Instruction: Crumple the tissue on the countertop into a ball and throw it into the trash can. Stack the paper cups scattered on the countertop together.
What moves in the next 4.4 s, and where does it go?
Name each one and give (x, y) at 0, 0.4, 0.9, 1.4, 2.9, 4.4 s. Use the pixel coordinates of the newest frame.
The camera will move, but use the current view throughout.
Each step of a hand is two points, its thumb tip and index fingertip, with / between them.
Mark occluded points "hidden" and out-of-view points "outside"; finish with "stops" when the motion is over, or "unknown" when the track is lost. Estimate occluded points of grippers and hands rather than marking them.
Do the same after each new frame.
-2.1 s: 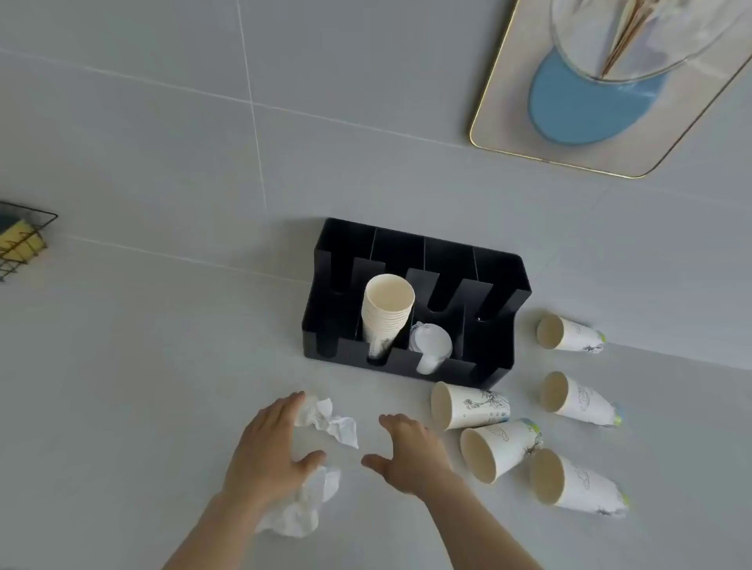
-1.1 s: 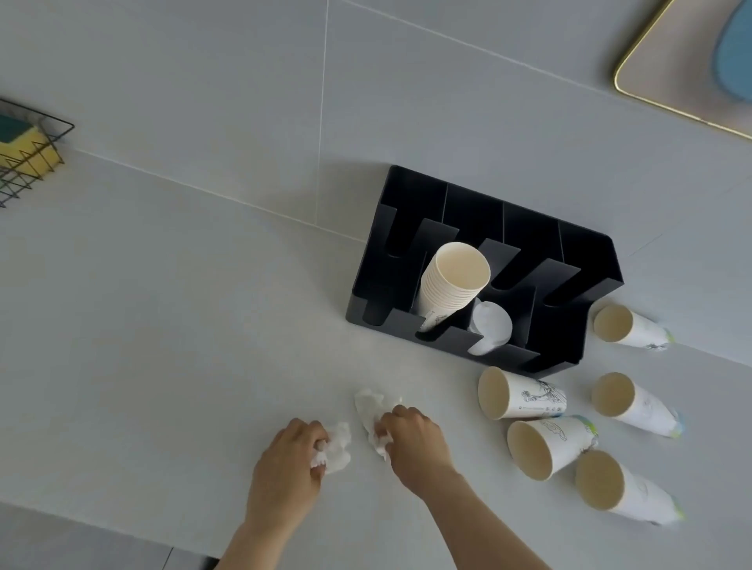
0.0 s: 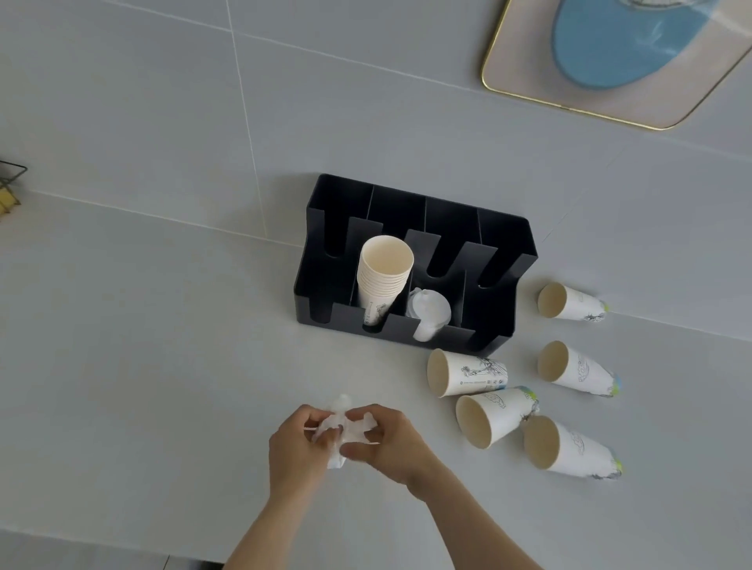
larger white tissue: (333, 433) (413, 449) (342, 505) outside outside hidden
smaller white tissue: (358, 428) (411, 428) (353, 473) (209, 552) outside hidden
left hand: (337, 429)/(333, 428) (423, 466)/(420, 432) (346, 506)/(346, 502) outside outside (349, 411)/(333, 356)
right hand: (343, 451)/(347, 424) (423, 449)/(422, 440) (366, 520)/(353, 502) outside outside (403, 435)/(418, 388)

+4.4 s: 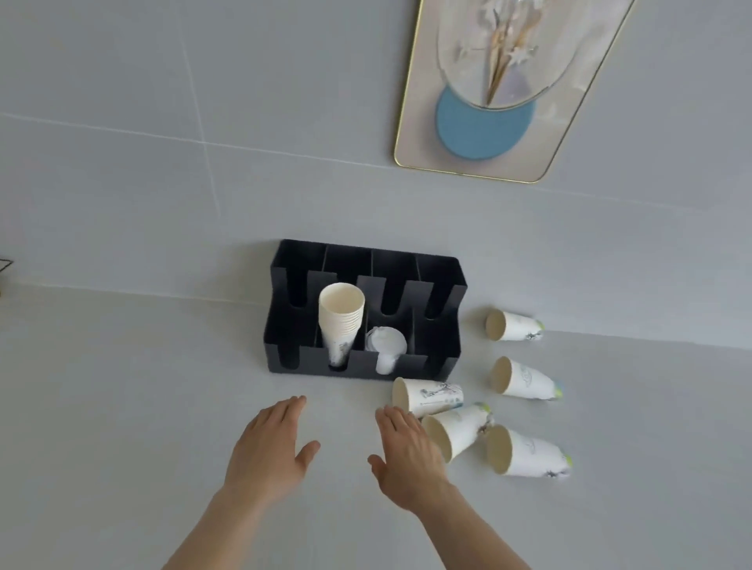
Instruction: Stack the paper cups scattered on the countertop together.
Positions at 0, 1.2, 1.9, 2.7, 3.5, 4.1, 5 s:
white printed paper cup: (428, 396) (418, 401) (389, 406) (397, 423) hidden hidden hidden
white printed paper cup: (457, 429) (466, 419) (433, 349) (411, 398) (412, 401) (413, 400) hidden
white printed paper cup: (526, 454) (526, 454) (526, 454) (526, 454) (526, 454) (486, 390) (416, 398)
left hand: (317, 433)/(300, 387) (421, 422)/(399, 384) (408, 421)/(392, 367) (419, 427)/(400, 372) (426, 428)/(403, 372) stops
right hand: (369, 450)/(378, 407) (457, 458)/(427, 407) (426, 356)/(456, 317) (404, 410)/(431, 364) (515, 464)/(495, 411) (473, 405)/(491, 355) (420, 407)/(431, 365)

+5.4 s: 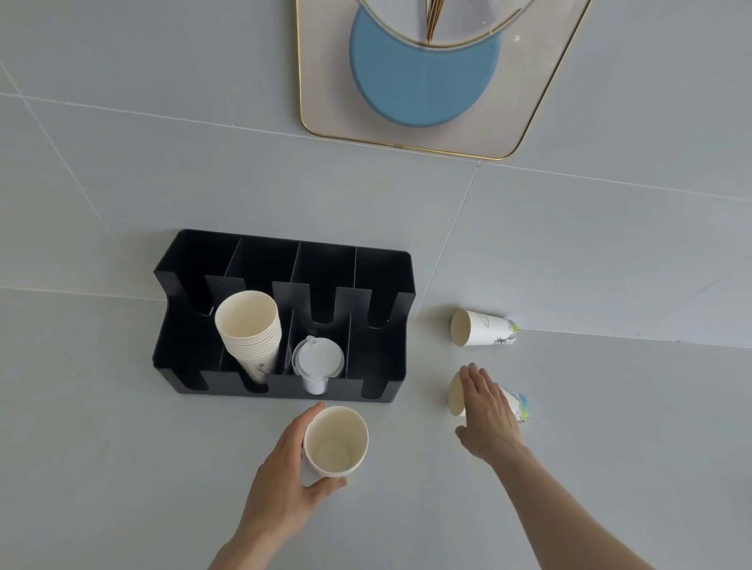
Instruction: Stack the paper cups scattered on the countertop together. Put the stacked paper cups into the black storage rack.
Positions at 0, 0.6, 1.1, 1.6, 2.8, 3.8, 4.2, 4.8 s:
white printed paper cup: (336, 441) (337, 442) (323, 449) hidden hidden hidden hidden hidden
white printed paper cup: (496, 400) (469, 423) (358, 412) (337, 438) (344, 436) (330, 462) hidden hidden
white printed paper cup: (483, 329) (483, 329) (483, 329) (483, 329) (517, 346) (371, 421) (312, 466) (317, 466)
left hand: (347, 486)/(325, 411) (348, 485)/(326, 411) (351, 486)/(327, 411) (348, 477)/(321, 400) (360, 474)/(327, 405) (342, 502)/(320, 413) (316, 534)/(297, 422) (288, 460)/(295, 471)
right hand: (461, 427)/(467, 367) (442, 437)/(463, 383) (339, 442)/(374, 365) (323, 464)/(353, 397) (483, 361)/(474, 327) (425, 393)/(391, 356) (345, 443)/(335, 413) (359, 479)/(341, 479)

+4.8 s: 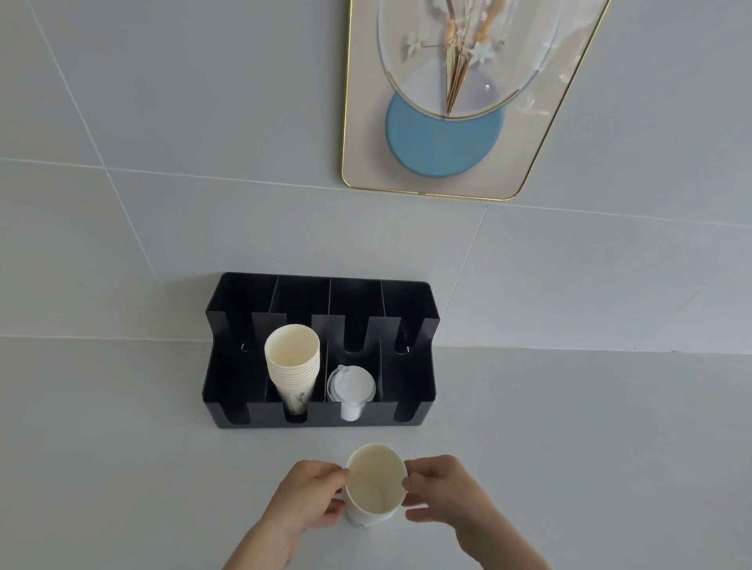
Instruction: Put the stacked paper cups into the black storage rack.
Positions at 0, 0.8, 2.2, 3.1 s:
white printed paper cup: (376, 481) (335, 315) (286, 329) (286, 332)
left hand: (345, 478)/(352, 489) (314, 297)/(313, 318) (264, 333)/(271, 333) (275, 330)/(245, 297)
right hand: (413, 492)/(396, 494) (374, 308)/(367, 325) (320, 333)/(313, 335) (369, 359)/(398, 335)

